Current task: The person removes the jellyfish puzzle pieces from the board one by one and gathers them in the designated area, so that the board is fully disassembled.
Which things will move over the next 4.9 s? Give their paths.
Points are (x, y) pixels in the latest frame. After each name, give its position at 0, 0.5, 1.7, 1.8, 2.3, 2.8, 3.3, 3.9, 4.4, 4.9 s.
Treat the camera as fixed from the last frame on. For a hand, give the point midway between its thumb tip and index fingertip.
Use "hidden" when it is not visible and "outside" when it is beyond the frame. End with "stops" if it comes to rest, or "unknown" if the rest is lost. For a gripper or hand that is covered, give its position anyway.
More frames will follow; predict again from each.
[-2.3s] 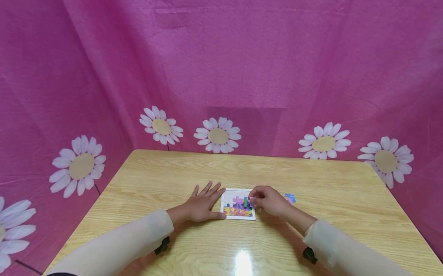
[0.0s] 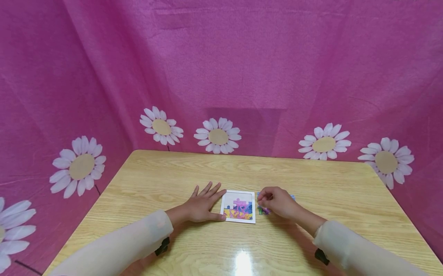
right hand: (260, 200) (248, 199) (241, 202) (241, 202) (241, 202) (241, 202) (241, 202) (240, 201) stops

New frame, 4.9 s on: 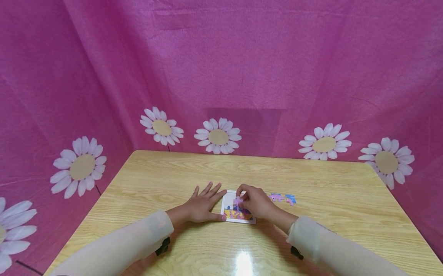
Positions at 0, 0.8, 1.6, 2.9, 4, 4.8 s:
pink jellyfish body puzzle piece: (239, 202) (253, 203) (277, 208) (279, 211) (278, 213) hidden
right hand: (240, 198) (254, 198) (277, 203) (278, 205) (267, 200) (252, 203)

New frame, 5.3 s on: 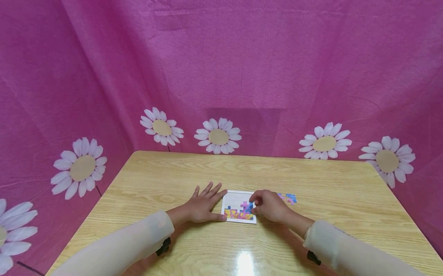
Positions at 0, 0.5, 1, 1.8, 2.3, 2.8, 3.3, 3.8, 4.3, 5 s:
pink and blue puzzle piece: (248, 206) (248, 205) (247, 205) (247, 205) (248, 205) (248, 205) (248, 206) (251, 202) (260, 202) (281, 206)
right hand: (252, 205) (252, 204) (253, 200) (253, 200) (249, 204) (250, 205) (251, 205) (252, 203) (261, 202) (281, 206)

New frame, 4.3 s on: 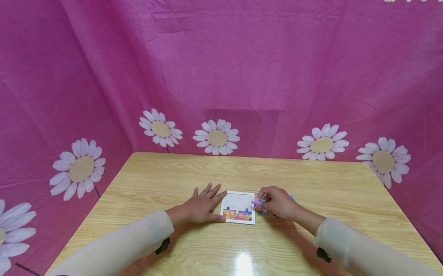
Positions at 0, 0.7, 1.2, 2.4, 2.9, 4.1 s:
pink and blue puzzle piece: (259, 202) (279, 207) (291, 211) (292, 214) hidden (293, 214)
right hand: (259, 203) (279, 206) (291, 208) (290, 208) (274, 202) (236, 204)

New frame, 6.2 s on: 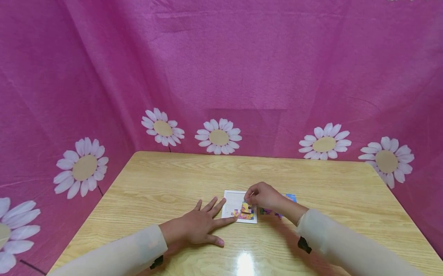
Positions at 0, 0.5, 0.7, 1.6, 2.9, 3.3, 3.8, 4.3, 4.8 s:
yellow corner puzzle piece with blue tab: (246, 209) (264, 220) (266, 223) (267, 228) stops
right hand: (248, 199) (265, 210) (267, 213) (267, 217) (248, 210) (245, 212) (246, 211) (245, 208) (251, 205)

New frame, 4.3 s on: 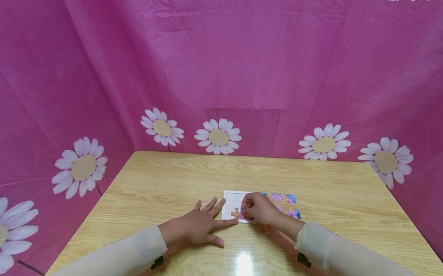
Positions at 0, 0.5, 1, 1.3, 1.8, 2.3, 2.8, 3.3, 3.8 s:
yellow and pink puzzle piece: (238, 214) (244, 211) (262, 215) (271, 219) (280, 227) (280, 228) stops
right hand: (245, 208) (250, 205) (267, 208) (276, 213) (285, 221) (284, 222) (284, 222) (284, 221) (272, 214)

